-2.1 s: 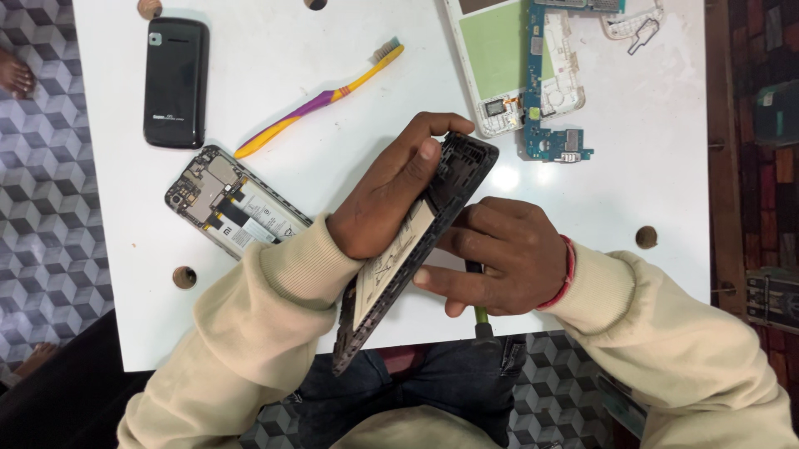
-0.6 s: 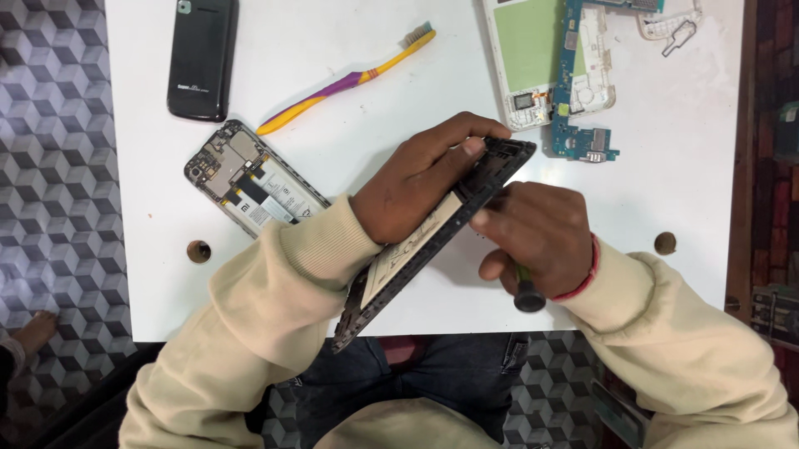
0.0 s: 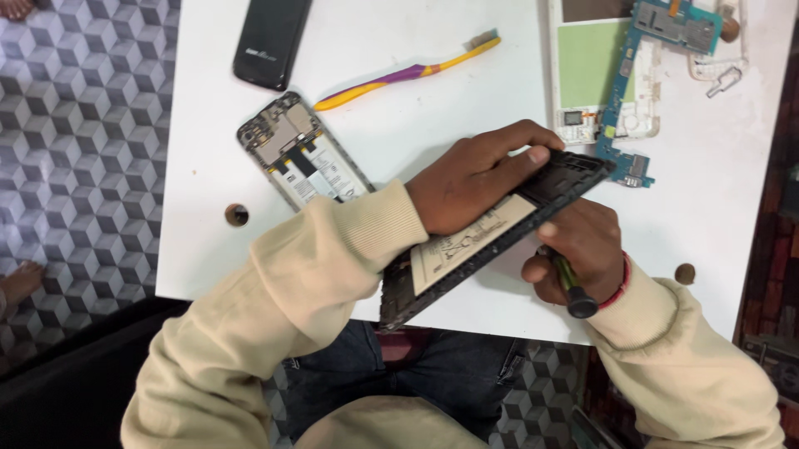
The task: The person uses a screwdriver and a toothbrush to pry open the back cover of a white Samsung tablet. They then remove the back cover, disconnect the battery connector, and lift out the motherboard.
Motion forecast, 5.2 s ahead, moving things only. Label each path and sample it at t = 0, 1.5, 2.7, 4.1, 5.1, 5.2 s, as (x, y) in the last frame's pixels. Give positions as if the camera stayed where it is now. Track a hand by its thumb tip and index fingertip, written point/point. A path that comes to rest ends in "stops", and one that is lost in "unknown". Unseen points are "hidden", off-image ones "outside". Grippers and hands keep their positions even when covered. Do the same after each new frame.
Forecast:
black opened Samsung tablet with white battery: (489, 232) (518, 159) (528, 174) stops
green and black screwdriver: (563, 271) (592, 167) (626, 163) stops
left hand: (543, 151)/(560, 152) (500, 133)/(505, 56) (509, 132)/(511, 65) (485, 126)/(504, 68) (478, 144)/(513, 62) (482, 141)/(511, 63)
right hand: (517, 265)/(539, 218) (592, 150)/(623, 91) (614, 126)/(620, 85) (606, 127)/(611, 89) stops

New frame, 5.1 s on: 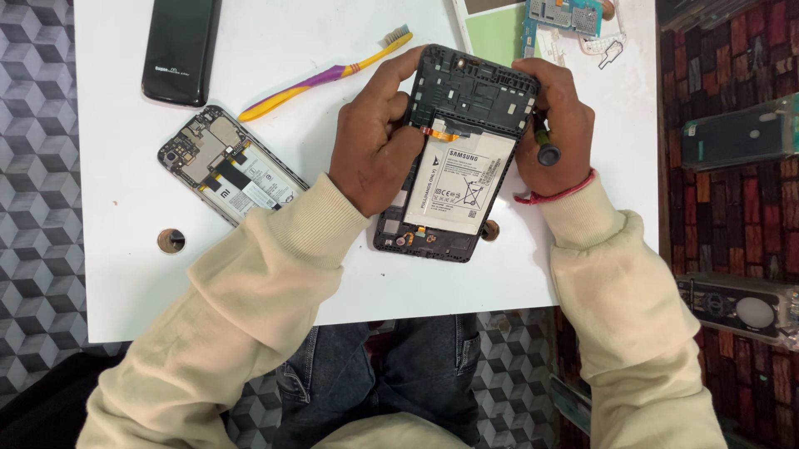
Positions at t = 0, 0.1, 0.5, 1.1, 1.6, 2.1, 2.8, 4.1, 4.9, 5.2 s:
black opened Samsung tablet with white battery: (458, 153) (456, 152) (458, 149) (460, 150) (461, 148) (425, 150) (429, 155) (430, 187) (427, 199) (427, 199)
green and black screwdriver: (542, 133) (539, 133) (536, 132) (534, 137) (528, 141) (463, 251) (448, 243) (612, 63) (564, 104) (564, 104)
blue motherboard: (531, 35) (531, 35) (531, 35) (531, 35) (531, 35) (531, 35) (531, 35) (531, 35) (536, 59) (526, 64)
left hand: (407, 131)/(425, 46) (409, 127)/(423, 47) (453, 123)/(427, 47) (442, 124)/(426, 48) (447, 122)/(429, 56) (411, 102)/(398, 46) (415, 105)/(402, 46) (425, 132)/(388, 102) (401, 121)/(391, 117) (403, 110)/(410, 89)
right hand: (517, 97)/(520, 62) (518, 98)/(521, 64) (524, 100)/(527, 70) (524, 100)/(528, 73) (522, 89)/(528, 62) (462, 212)/(455, 207) (420, 218)/(432, 209) (571, 67)/(617, 50) (511, 107)/(522, 75) (512, 120)/(525, 87)

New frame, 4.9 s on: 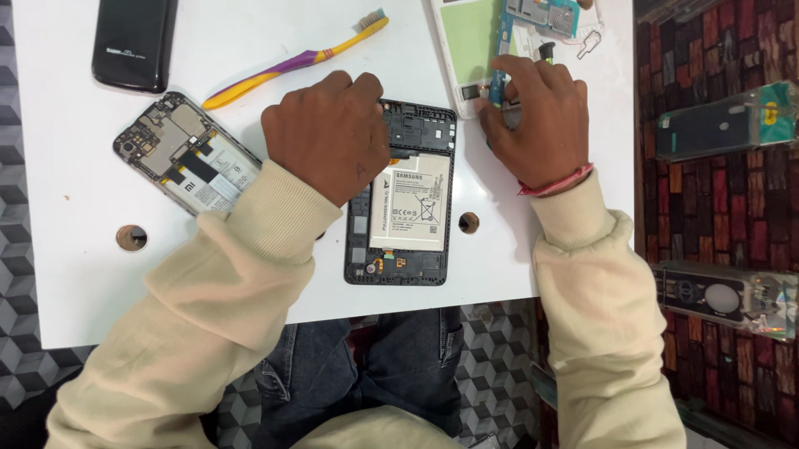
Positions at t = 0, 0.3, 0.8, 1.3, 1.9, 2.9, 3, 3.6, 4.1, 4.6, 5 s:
blue motherboard: (503, 50) (484, 57) (384, 161) (373, 173) (401, 65) (409, 48) (407, 51) (372, 176) (348, 187) (329, 188) (350, 190)
left hand: (372, 115)/(361, 111) (373, 104)/(379, 81) (381, 107)/(377, 93) (379, 92)/(378, 110) (393, 83)/(395, 95) (371, 78)/(372, 92) (373, 72)/(372, 91) (382, 73)/(371, 100) (369, 102)/(349, 126) (356, 99)/(341, 101) (360, 113)/(330, 111)
right hand: (485, 100)/(495, 66) (485, 113)/(497, 79) (443, 165)/(444, 140) (446, 116)/(465, 65) (470, 106)/(460, 108) (467, 107)/(460, 110) (467, 105)/(462, 107) (458, 123)/(465, 91) (438, 155)/(449, 112) (432, 152)/(439, 112) (393, 173)/(395, 159)

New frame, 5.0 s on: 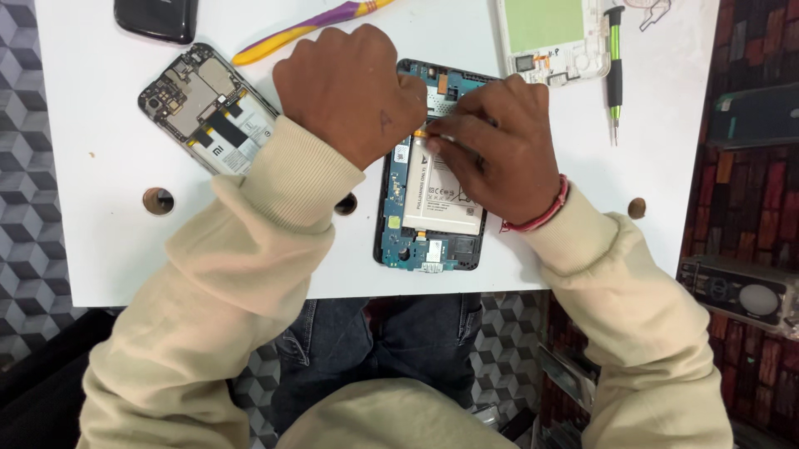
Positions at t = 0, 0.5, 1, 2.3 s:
left hand: (401, 77)/(369, 73) (395, 84)/(404, 65) (394, 86)/(400, 68) (397, 94)/(409, 66)
right hand: (431, 146)/(436, 130) (433, 139)/(438, 130) (432, 143)/(419, 137) (446, 146)/(424, 137)

